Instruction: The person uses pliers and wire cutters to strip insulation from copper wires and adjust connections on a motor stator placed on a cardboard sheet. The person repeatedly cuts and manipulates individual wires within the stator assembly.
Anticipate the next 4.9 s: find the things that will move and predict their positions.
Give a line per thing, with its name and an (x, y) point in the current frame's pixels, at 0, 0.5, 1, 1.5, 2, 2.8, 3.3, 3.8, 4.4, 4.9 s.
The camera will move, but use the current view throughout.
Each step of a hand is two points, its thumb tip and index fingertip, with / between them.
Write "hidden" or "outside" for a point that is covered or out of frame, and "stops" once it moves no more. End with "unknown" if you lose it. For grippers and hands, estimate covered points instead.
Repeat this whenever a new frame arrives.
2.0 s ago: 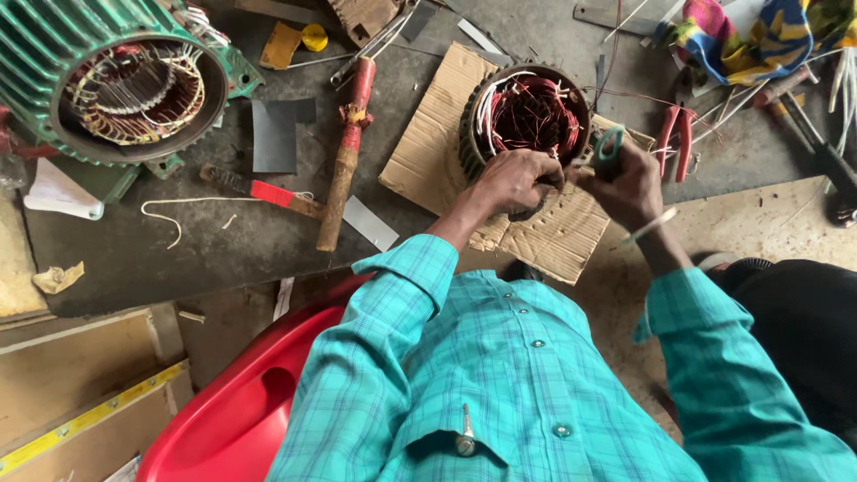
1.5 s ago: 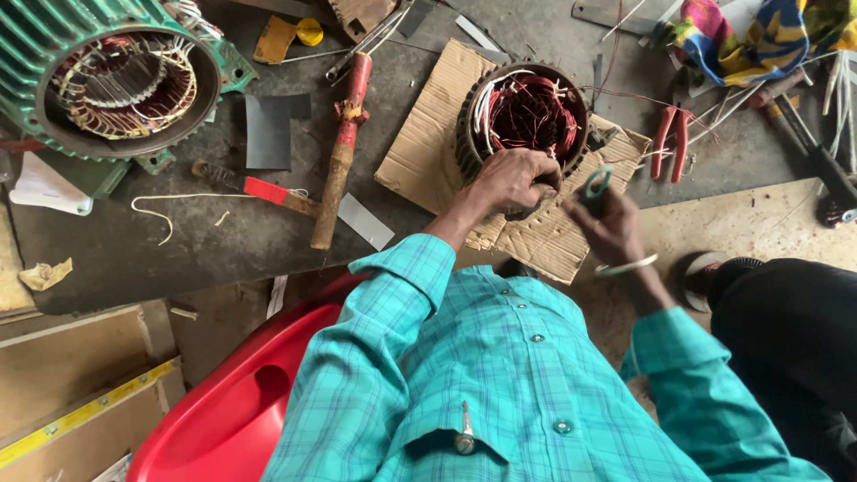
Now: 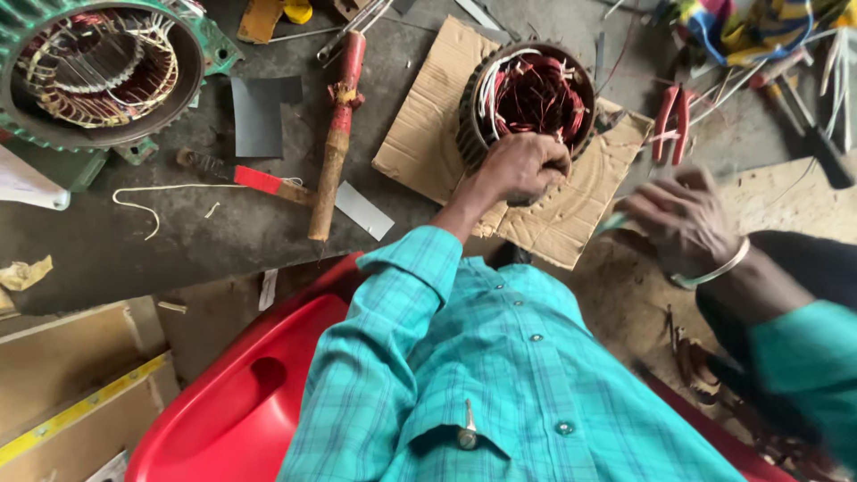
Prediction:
green-handled scissors: (636, 212) (590, 238) (632, 200) (641, 210) (599, 190) (631, 186) (609, 192) (644, 184) (587, 171) (601, 184)
right hand: (615, 228)/(629, 210) (617, 187)/(596, 207) (585, 207)/(610, 195) (597, 215)/(627, 200) (576, 183)/(585, 196) (612, 166)/(606, 177) (597, 180)/(596, 187) (597, 207)/(627, 176) (575, 191)/(592, 171) (571, 203)/(593, 182)

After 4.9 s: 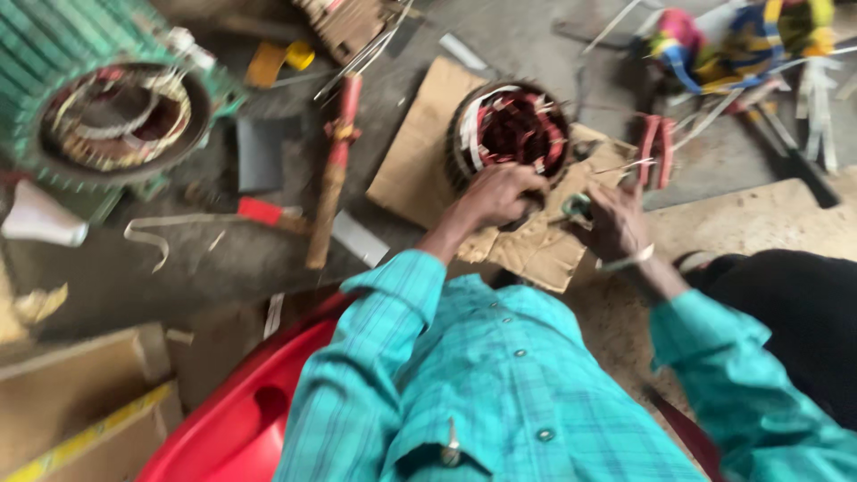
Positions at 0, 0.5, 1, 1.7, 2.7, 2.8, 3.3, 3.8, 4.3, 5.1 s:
green-handled scissors: (583, 206) (534, 241) (567, 228) (554, 210) (551, 205) (589, 222) (612, 227) (599, 224) (557, 220) (565, 212)
left hand: (533, 207)/(545, 191) (533, 199)/(532, 193) (526, 205)/(526, 200) stops
right hand: (555, 225)/(575, 205) (551, 205)/(539, 229) (549, 215)/(549, 227) (533, 235)/(553, 213) (538, 219)/(554, 211) (547, 219)/(561, 221) (589, 215)/(586, 228) (572, 212)/(577, 224) (560, 226)/(564, 201) (545, 212)/(550, 202)

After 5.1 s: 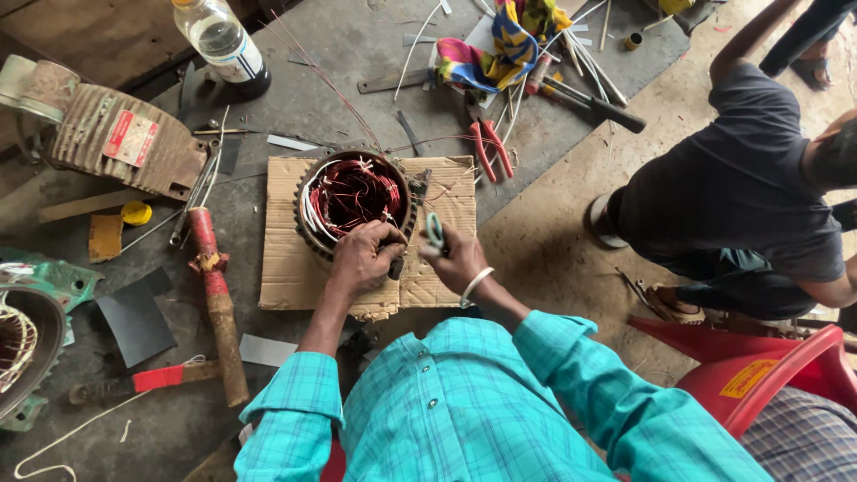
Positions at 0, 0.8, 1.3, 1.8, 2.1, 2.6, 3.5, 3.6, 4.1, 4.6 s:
green-handled scissors: (437, 238) (437, 239) (466, 240) (436, 241) (446, 228) (434, 233) (477, 243) (448, 229) (464, 215) (463, 236)
left hand: (403, 248)/(400, 244) (399, 248)/(397, 243) (398, 253)/(398, 248) (396, 257)/(399, 248) (397, 258)/(400, 249) (407, 251)/(406, 237) (423, 235)/(418, 225) stops
right hand: (420, 247)/(420, 236) (411, 246)/(424, 236) (443, 234)/(447, 238) (418, 277)/(430, 247) (425, 266)/(434, 236) (437, 256)/(436, 227) (464, 217)/(470, 222) (445, 229)/(452, 225) (448, 232)/(458, 212) (435, 237)/(447, 218)

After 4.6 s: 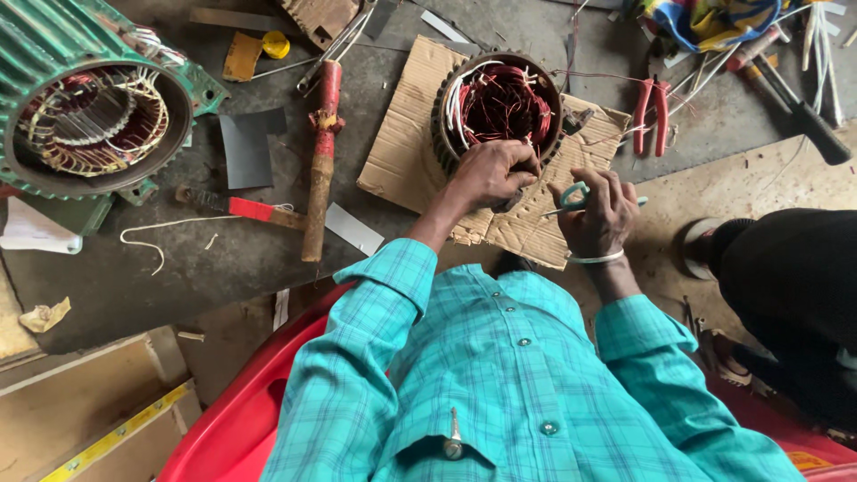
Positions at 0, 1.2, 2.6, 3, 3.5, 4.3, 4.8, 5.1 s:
green-handled scissors: (581, 199) (564, 197) (548, 183) (537, 186) (556, 199) (618, 186) (578, 203) (572, 196)
right hand: (549, 189)/(575, 174) (546, 180)/(557, 162) (547, 198)/(556, 174) (543, 195)/(548, 182) (554, 173)/(553, 185) (586, 194)/(611, 190) (551, 190)/(575, 180) (551, 182)/(555, 195)

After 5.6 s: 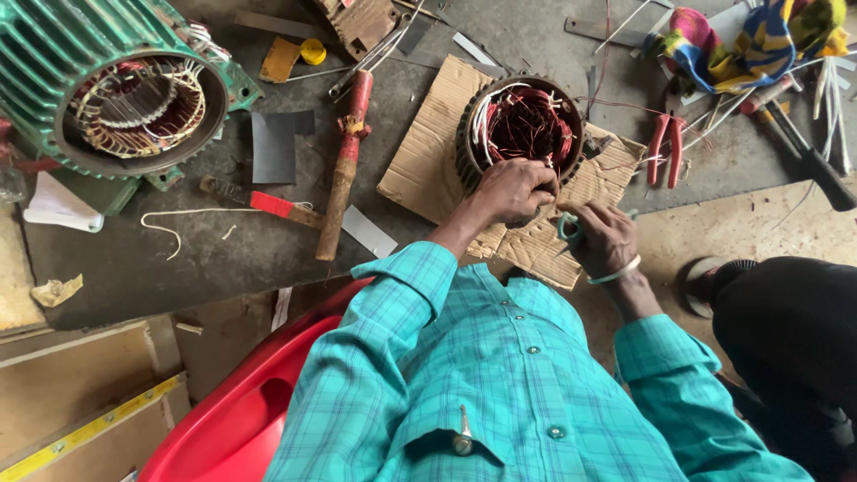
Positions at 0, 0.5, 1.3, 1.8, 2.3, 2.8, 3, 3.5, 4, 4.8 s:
green-handled scissors: (574, 226) (591, 217) (601, 209) (581, 232) (560, 234) (551, 218) (558, 206) (559, 209) (570, 193) (568, 194)
right hand: (559, 218)/(564, 205) (575, 204)/(578, 202) (562, 225)/(587, 202) (560, 242)/(579, 194) (543, 242)/(559, 211) (551, 218)/(555, 201) (561, 213)/(565, 179) (539, 225)/(536, 199) (548, 200)/(563, 193) (560, 214)/(578, 194)

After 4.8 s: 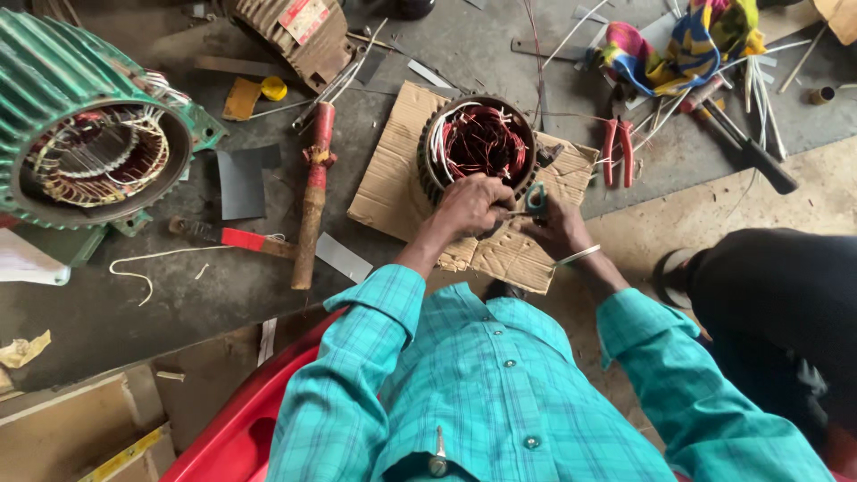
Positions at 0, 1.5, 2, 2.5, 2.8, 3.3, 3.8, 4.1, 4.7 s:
green-handled scissors: (536, 206) (584, 244) (565, 230) (541, 193) (587, 201) (552, 209) (542, 221) (555, 209) (590, 205)
right hand: (531, 226)/(545, 205) (586, 205)/(576, 225) (555, 206)/(559, 213) (533, 222)/(551, 197) (557, 201)/(578, 195) (532, 205)/(552, 204) (532, 217)/(539, 203) (539, 194)/(541, 202) (555, 208)/(560, 202)

